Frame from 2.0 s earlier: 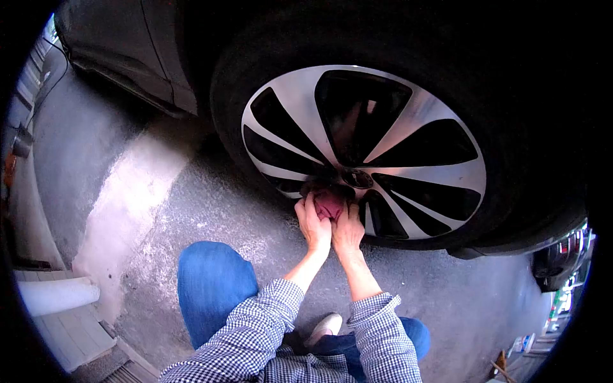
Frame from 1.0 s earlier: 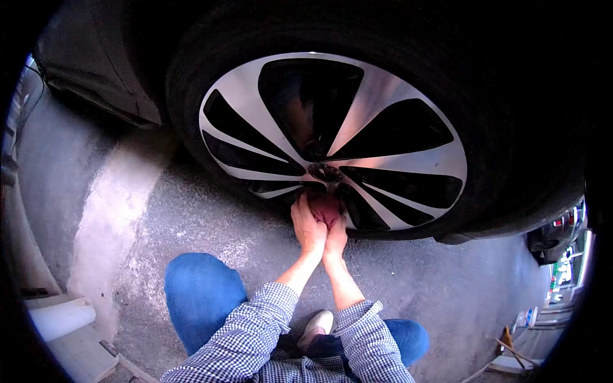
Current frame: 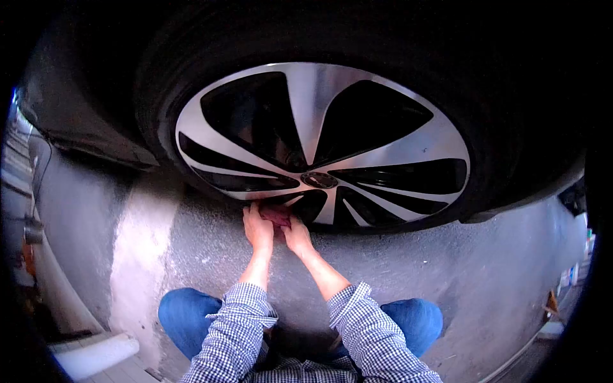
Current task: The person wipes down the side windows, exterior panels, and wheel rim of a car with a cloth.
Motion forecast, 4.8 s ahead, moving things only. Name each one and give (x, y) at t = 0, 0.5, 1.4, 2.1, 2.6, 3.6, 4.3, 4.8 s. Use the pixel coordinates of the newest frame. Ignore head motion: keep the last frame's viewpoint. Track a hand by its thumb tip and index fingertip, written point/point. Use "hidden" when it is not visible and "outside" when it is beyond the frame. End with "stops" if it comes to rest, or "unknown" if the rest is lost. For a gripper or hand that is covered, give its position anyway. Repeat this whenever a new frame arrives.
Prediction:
maroon cleaning cloth: (276, 215) (294, 208) (325, 214) (328, 194) (288, 180) hidden hidden (50, 79)
left hand: (263, 212)/(259, 201) (290, 213)/(282, 195) (324, 221)/(305, 203) (319, 200)/(317, 174) (291, 181)/(284, 153) unknown
right hand: (283, 225)/(286, 213) (302, 213)/(302, 204) (339, 227)/(353, 207) (341, 200)/(353, 178) (305, 197)/(311, 167) unknown

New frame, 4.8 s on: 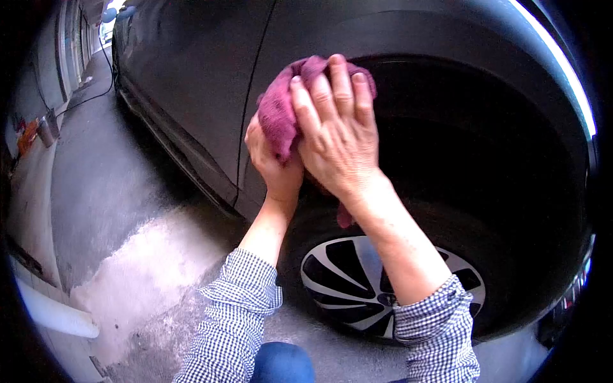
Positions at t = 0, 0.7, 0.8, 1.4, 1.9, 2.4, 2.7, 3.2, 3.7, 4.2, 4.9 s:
maroon cleaning cloth: (292, 101) (235, 208) (234, 204) (382, 93) hidden (496, 352) (449, 369) (468, 360) (442, 372) (483, 359) (489, 355)
left hand: (299, 132)/(275, 113) (242, 208)/(235, 202) (232, 207)/(237, 198) (383, 123)/(347, 90) unknown
right hand: (302, 126)/(300, 82) (245, 214)/(240, 196) (244, 210)/(241, 195) (426, 138)/(440, 107) unknown

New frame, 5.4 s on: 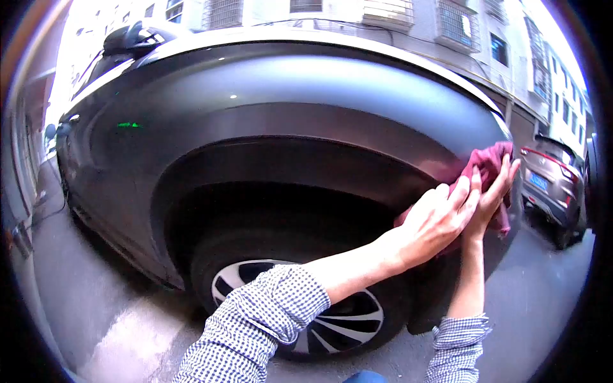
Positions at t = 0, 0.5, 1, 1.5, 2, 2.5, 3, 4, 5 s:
maroon cleaning cloth: (481, 177) (210, 117) (148, 190) (143, 199) (161, 254) (182, 285) (155, 276) (168, 299) (71, 219)
left hand: (454, 215)/(473, 184) (201, 154)/(178, 127) (152, 228)/(138, 226) (159, 229)/(142, 222) (172, 274)/(163, 272) (192, 303)/(188, 299) (166, 290)/(158, 285) (182, 301)/(173, 297) (59, 226)/(56, 215)
right hand: (477, 168)/(509, 154) (200, 103)/(196, 67) (140, 218)/(127, 202) (150, 211)/(129, 196) (157, 267)/(144, 258) (180, 296)/(176, 293) (152, 285)/(143, 277) (177, 289)/(167, 283) (88, 220)/(88, 208)

